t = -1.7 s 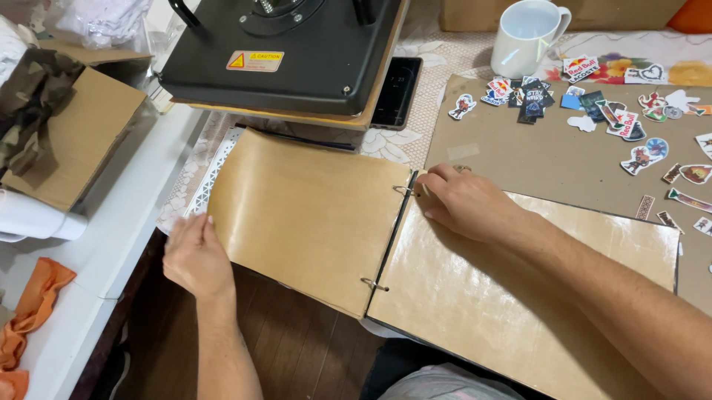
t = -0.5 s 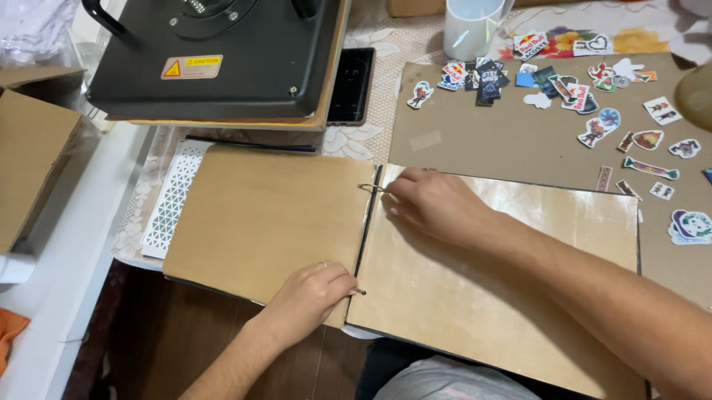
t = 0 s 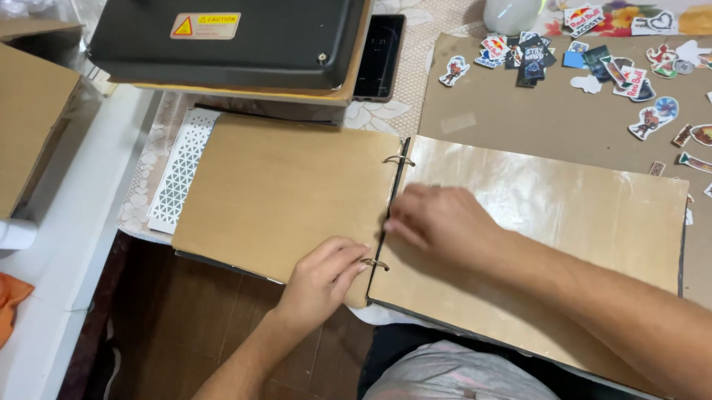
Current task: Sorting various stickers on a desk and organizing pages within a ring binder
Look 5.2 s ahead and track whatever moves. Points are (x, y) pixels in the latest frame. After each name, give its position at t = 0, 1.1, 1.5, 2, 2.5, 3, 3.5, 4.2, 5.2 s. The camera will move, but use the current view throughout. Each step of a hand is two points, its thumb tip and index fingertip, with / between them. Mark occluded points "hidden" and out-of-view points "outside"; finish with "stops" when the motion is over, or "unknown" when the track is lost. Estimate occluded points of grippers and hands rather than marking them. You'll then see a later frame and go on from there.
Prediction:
ring binder with black cover: (387, 220) (388, 215) (391, 217) (394, 213) (392, 210) (393, 212) (399, 201) (403, 204) (398, 199)
stack of glossy brown sheets: (534, 256) (534, 256) (534, 256) (534, 256) (534, 256) (534, 256) (534, 256) (534, 256) (519, 240)
left hand: (364, 268)/(367, 249) (351, 263)/(346, 262) (354, 262)/(355, 256) (357, 259)/(365, 248) (354, 261)/(361, 251) (362, 256)/(371, 246) (393, 259)/(397, 250) (341, 268)/(338, 276) (379, 244)/(370, 239)
right hand: (394, 223)/(401, 220) (376, 267)/(374, 265) (385, 265)/(390, 267) (391, 257)/(396, 257) (389, 257)/(397, 264) (389, 256)/(395, 261) (407, 267)/(405, 259) (396, 263)/(392, 255) (396, 247)/(395, 259)

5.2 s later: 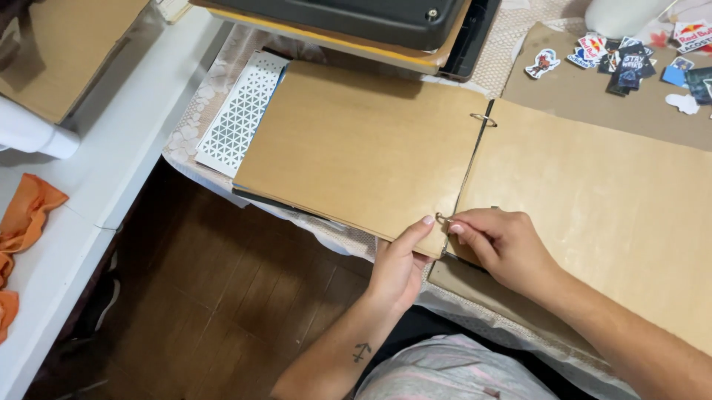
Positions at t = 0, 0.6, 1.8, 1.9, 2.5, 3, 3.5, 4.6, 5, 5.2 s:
stack of glossy brown sheets: (612, 228) (612, 220) (619, 217) (621, 215) (614, 214) (611, 215) (612, 212) (599, 213) (599, 213) (593, 211)
left hand: (437, 214)/(421, 210) (434, 209)/(411, 201) (416, 210)/(424, 205) (411, 214)/(418, 215) (454, 221)/(454, 221) (455, 213)/(443, 226) (448, 208)/(440, 224) (441, 212)/(435, 227) (441, 213)/(435, 228) (450, 217)/(451, 212)
right hand: (455, 221)/(450, 232) (449, 215)/(458, 241) (461, 218)/(460, 220) (460, 218)/(460, 220) (458, 227)/(461, 222) (459, 222)/(460, 224) (487, 268)/(492, 235) outside outside outside

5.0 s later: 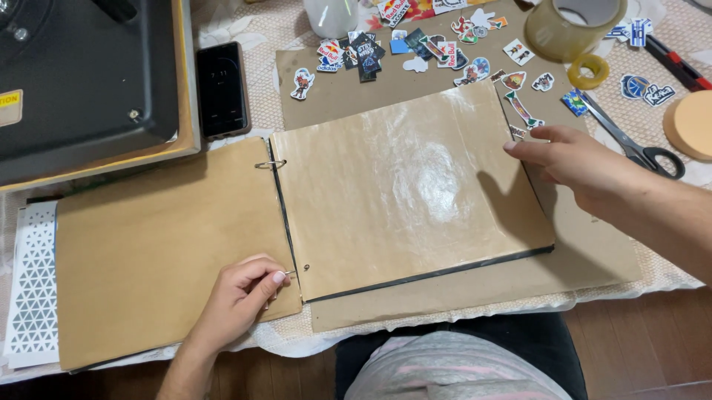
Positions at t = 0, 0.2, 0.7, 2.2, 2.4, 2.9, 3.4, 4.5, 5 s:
stack of glossy brown sheets: (406, 191) (405, 189) (385, 190) (398, 180) (403, 181) (361, 176) (359, 169) (406, 180) (425, 176)
left hand: (281, 273)/(287, 288) (288, 275)/(289, 267) (427, 223)/(429, 198) (450, 269)/(459, 214) (446, 265)/(459, 228) (412, 218)/(389, 244) (397, 208)/(355, 235) (285, 280)/(289, 265) (284, 276)/(291, 268)
right hand: (506, 147)/(529, 135) (512, 138)/(517, 141) (546, 113)/(484, 119) (513, 225)/(497, 194) (512, 221)/(495, 196) (545, 177)/(527, 169) (498, 199)/(508, 122) (423, 262)/(404, 225) (337, 269)/(333, 276)

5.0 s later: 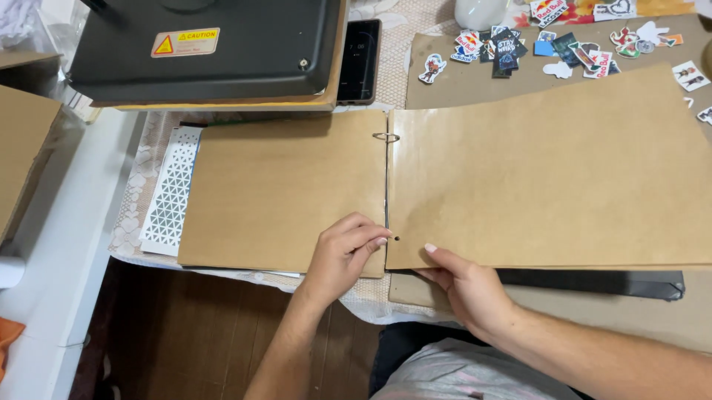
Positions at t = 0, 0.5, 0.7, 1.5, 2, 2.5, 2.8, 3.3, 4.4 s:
stack of glossy brown sheets: (545, 183) (531, 161) stops
left hand: (384, 240)/(391, 235) (383, 243)/(390, 241) (382, 243)/(388, 240) (383, 241)/(391, 244) (383, 244)/(389, 245) (384, 149)/(388, 135) (381, 138)/(383, 139) (369, 139)/(372, 136) (373, 139)/(371, 137)
right hand: (429, 250)/(421, 256) (433, 290)/(409, 261) (416, 278)/(409, 268) (396, 245)/(399, 245) (399, 248)/(403, 248) (413, 162)/(409, 151) (393, 143)/(391, 140) (395, 143)/(395, 138) (396, 138)/(401, 138)

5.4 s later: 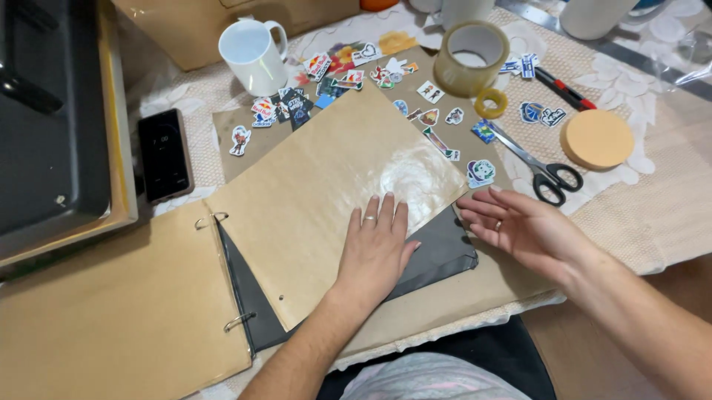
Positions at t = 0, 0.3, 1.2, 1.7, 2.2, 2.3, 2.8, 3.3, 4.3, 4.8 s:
stack of glossy brown sheets: (336, 202) (335, 197) (354, 209) (349, 225) (317, 187) (252, 183) (40, 265) (199, 179) (352, 161) (387, 179)
left hand: (418, 242)/(403, 202) (417, 241)/(401, 201) (361, 267)/(363, 253) (363, 285)/(361, 275) (327, 311)/(308, 287) (286, 317)/(236, 298) (157, 336)/(131, 348) (208, 332)/(195, 324) (195, 225)/(198, 226) (201, 225)/(200, 225)
right hand: (492, 193)/(476, 195) (472, 184)/(456, 186) (443, 75)/(408, 127) (396, 89)/(382, 108) (387, 127)/(384, 125) (310, 104)/(295, 104) outside (172, 100)/(164, 95) (428, 123)/(401, 96) unknown

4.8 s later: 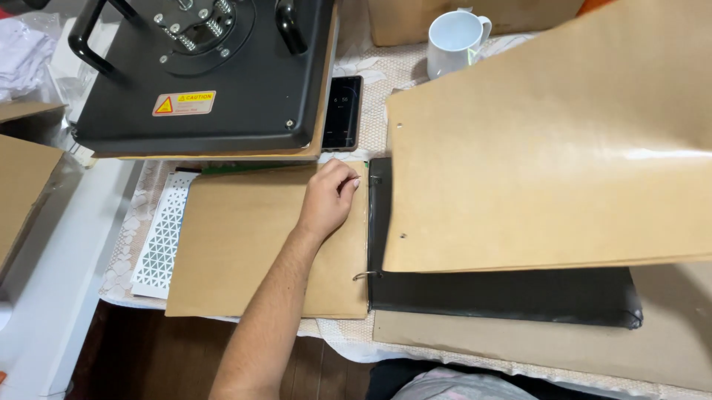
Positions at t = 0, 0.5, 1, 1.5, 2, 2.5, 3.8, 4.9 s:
stack of glossy brown sheets: (562, 196) (584, 223) (577, 219) (577, 219) (577, 219) (562, 228) (566, 226) hidden
left hand: (356, 180)/(356, 180) (357, 180)/(358, 175) (358, 177)/(362, 176) (362, 176)/(366, 176) (386, 208)/(384, 187) (445, 217)/(436, 210) (443, 232)/(429, 217) (656, 321)/(656, 322)

